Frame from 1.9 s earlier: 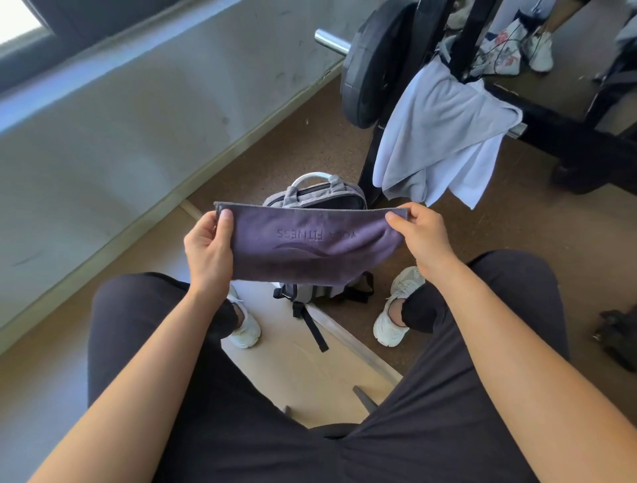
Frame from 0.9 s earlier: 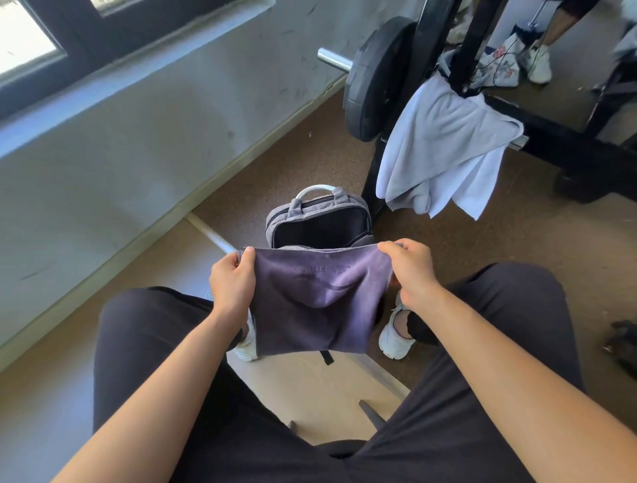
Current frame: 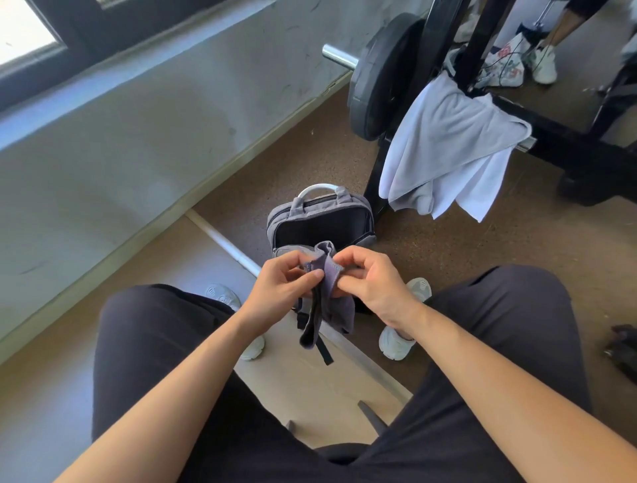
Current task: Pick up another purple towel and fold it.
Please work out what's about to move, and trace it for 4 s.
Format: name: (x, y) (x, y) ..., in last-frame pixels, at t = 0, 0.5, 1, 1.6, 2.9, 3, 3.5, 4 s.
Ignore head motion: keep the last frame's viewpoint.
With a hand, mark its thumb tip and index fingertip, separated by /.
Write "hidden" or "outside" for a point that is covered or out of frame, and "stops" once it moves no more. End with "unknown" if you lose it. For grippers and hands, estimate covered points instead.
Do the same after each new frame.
purple towel: (326, 291) (328, 313) (334, 299) (336, 282) (354, 260) (355, 262) (339, 275) (339, 265)
left hand: (320, 272)/(321, 275) (326, 279)/(328, 272) (321, 277)/(335, 279) (299, 312)/(312, 312) (289, 292)/(280, 291) (287, 292)/(280, 288) (265, 253)/(288, 264) (269, 251)/(272, 259)
right hand: (336, 280)/(330, 265) (333, 277)/(336, 271) (343, 268)/(342, 265) (365, 242)/(362, 237) (421, 214)/(420, 217) (424, 210)/(426, 216) (412, 224)/(413, 234) (418, 222)/(423, 232)

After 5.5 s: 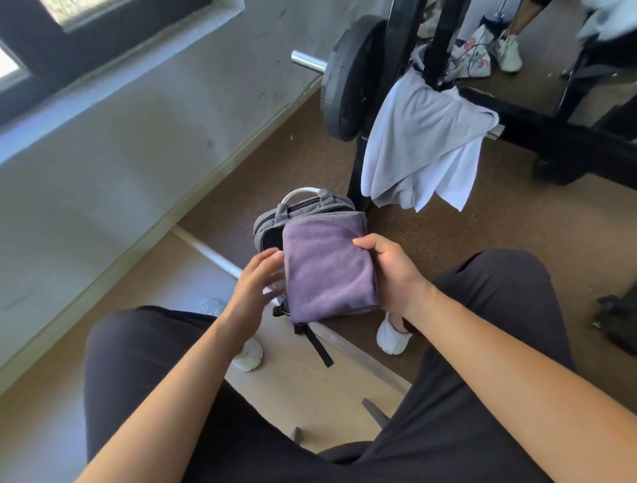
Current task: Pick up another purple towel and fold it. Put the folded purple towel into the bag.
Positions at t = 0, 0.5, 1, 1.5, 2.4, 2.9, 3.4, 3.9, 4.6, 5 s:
purple towel: (328, 265) (320, 273) (312, 280) (321, 271) (322, 275) (310, 293) (287, 234) (324, 229) (341, 267) hidden
gray backpack: (294, 214) (294, 214) (294, 214) (294, 214) (294, 214) (294, 214) (294, 214) (306, 215) (309, 223) (308, 229)
left hand: (283, 254)/(292, 253) (313, 286)/(293, 246) (302, 297)/(304, 257) (314, 294)/(314, 246) (334, 288)/(310, 236) (322, 316)/(321, 276) (288, 257)/(298, 226) (306, 243)/(325, 231) (338, 283)/(346, 275) (346, 286)/(350, 270)
right hand: (350, 245)/(327, 247) (346, 255)/(362, 240) (321, 285)/(313, 259) (339, 255)/(344, 243) (334, 249)/(327, 242) (337, 262)/(331, 268) (345, 219)/(342, 215) (350, 254)/(345, 209) (350, 262)/(338, 211) (351, 261)/(337, 213)

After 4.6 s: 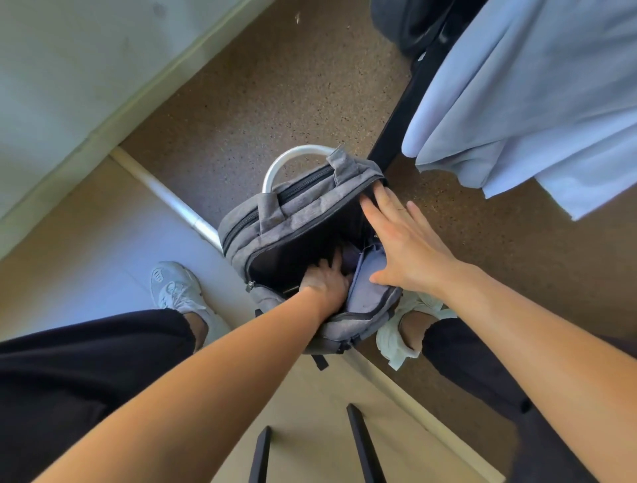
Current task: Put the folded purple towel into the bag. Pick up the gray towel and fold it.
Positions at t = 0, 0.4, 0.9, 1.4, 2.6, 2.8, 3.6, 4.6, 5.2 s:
gray towel: (542, 85) (542, 85) (542, 85) (542, 85) (560, 66) (563, 65) (466, 37) (333, 245) (335, 391)
gray backpack: (309, 254) (306, 258) (313, 253) (382, 295) outside stops
left hand: (341, 283)/(353, 267) (351, 287)/(361, 260) (341, 252)/(357, 251) (278, 216)/(279, 166) (576, 51)/(549, 45) (583, 31)/(586, 35) outside (242, 116)/(344, 163) outside/(311, 426)
right hand: (369, 278)/(363, 189) (370, 275)/(360, 192) (360, 245)/(354, 200) (376, 285)/(405, 284) outside outside outside (433, 228)/(403, 226) (386, 396)/(339, 402)

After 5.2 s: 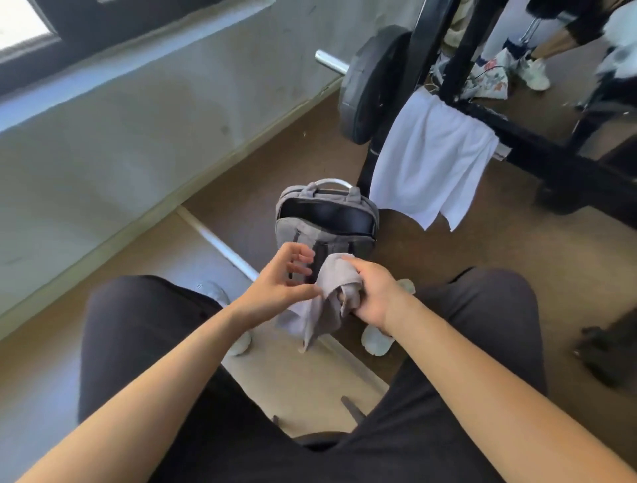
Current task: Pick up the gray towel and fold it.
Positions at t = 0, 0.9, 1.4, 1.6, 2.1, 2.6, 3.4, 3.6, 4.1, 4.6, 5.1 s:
gray towel: (326, 297) (319, 298) (301, 319) (329, 308) (369, 268) (322, 287) (357, 266) (339, 284) (318, 315) (320, 301) (313, 316)
left hand: (322, 291)/(315, 260) (290, 263)/(301, 271) (315, 300)/(314, 275) (315, 316)/(308, 312) (289, 303)/(278, 311) (318, 281)/(310, 295) (297, 281)/(288, 292) (294, 252)/(287, 269) (321, 284)/(317, 285) (320, 281)/(322, 274) (319, 279)/(320, 274)
right hand: (345, 256)/(326, 265) (355, 265)/(360, 256) (311, 282)/(312, 290) (334, 251)/(337, 270) (445, 208)/(431, 207) (339, 270)/(342, 242) (399, 232)/(396, 236) (383, 246)/(389, 230) (335, 265)/(343, 263) (329, 269)/(328, 259) (327, 275)/(315, 263)

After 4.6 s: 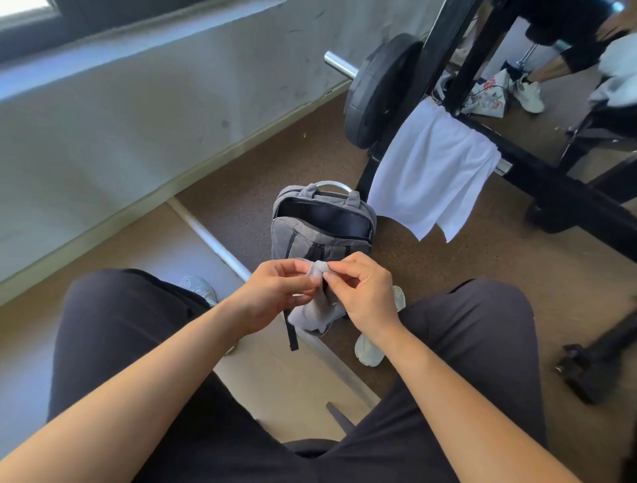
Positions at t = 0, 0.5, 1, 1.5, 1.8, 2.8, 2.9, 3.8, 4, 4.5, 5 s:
gray towel: (317, 304) (309, 319) (304, 317) (319, 330) (331, 302) (342, 293) (341, 295) (351, 278) (346, 279) (355, 288) (356, 271)
left hand: (318, 283)/(321, 276) (318, 281)/(318, 276) (315, 289)/(315, 289) (316, 286)/(320, 288) (323, 298)/(328, 286) (313, 281)/(333, 272) (325, 287)/(341, 275) (297, 286)/(295, 296) (287, 269)/(282, 280) (318, 319)/(302, 313) (293, 305)/(285, 305)
right hand: (328, 271)/(328, 260) (326, 277)/(314, 264) (321, 291)/(310, 256) (330, 286)/(326, 283) (341, 277)/(336, 266) (348, 265)/(350, 259) (347, 266)/(348, 259) (392, 234)/(393, 239) (402, 235)/(401, 244) (414, 230)/(412, 236) (430, 226)/(426, 232)

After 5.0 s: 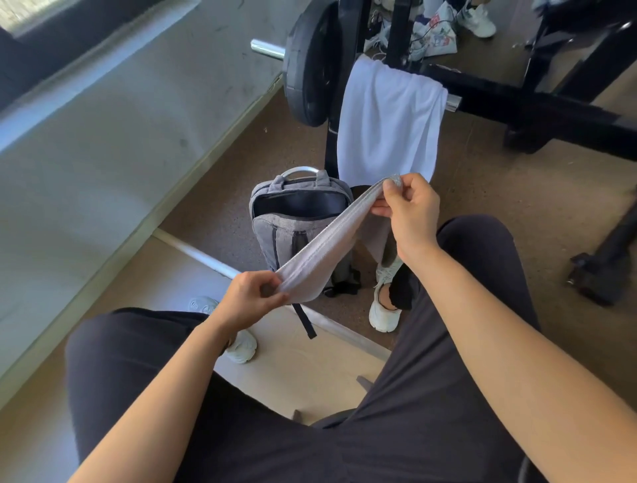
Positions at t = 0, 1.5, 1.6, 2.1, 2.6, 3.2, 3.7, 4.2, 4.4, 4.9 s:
gray towel: (333, 247) (293, 293) (292, 295) (310, 281) (293, 270) (307, 303) (319, 230) (306, 255) (306, 266) (297, 277)
left hand: (286, 296)/(277, 298) (296, 264)/(297, 276) (298, 267)/(301, 276) (296, 313)/(286, 253) (268, 255)/(276, 255) (288, 277)/(290, 262) (288, 295)/(281, 288) (239, 244)/(244, 251) (256, 248)/(254, 255) (292, 257)/(280, 263)
right hand: (389, 183)/(388, 189) (290, 289)/(298, 264) (289, 282)/(300, 263) (316, 254)/(317, 244) (329, 255)/(320, 237) (285, 271)/(292, 270) (351, 165)/(345, 182) (365, 199)/(371, 222) (345, 216)/(354, 232) (296, 246)/(307, 261)

